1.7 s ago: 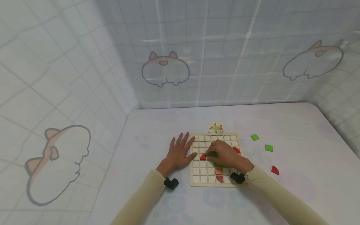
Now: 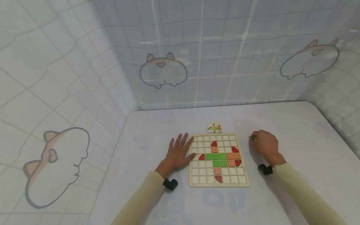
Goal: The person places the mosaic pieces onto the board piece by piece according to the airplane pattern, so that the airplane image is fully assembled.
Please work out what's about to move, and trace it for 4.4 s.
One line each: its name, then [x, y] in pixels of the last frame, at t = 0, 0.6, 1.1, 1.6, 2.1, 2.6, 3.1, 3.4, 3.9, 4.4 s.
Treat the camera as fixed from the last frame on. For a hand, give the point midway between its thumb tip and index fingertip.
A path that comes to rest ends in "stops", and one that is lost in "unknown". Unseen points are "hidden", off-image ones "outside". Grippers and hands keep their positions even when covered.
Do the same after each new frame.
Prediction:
green square tile: [254, 138] [237, 142] [216, 159] [209, 164] stops
green square tile: [267, 147] [267, 147] [267, 147] [267, 147] [267, 147] [267, 147] [265, 148] [268, 149] [263, 149] [231, 152]
right hand: [249, 141] [232, 144] [209, 161] [206, 168] [211, 168] [235, 155] [255, 150] [259, 152] [257, 154] [225, 156]

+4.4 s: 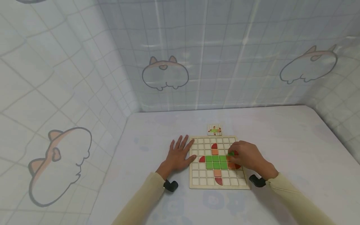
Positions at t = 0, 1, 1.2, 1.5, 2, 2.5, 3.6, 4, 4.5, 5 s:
green square tile: [231, 154] [201, 167] stops
red quarter-circle tile: [273, 172] [273, 172] [273, 172] [273, 172] [273, 172] hidden [254, 162] [226, 160] [203, 160] [196, 165]
right hand: [226, 158] [195, 169] [196, 169] [201, 171] [227, 172] [256, 173] [247, 166] [221, 162] [199, 165] [189, 166]

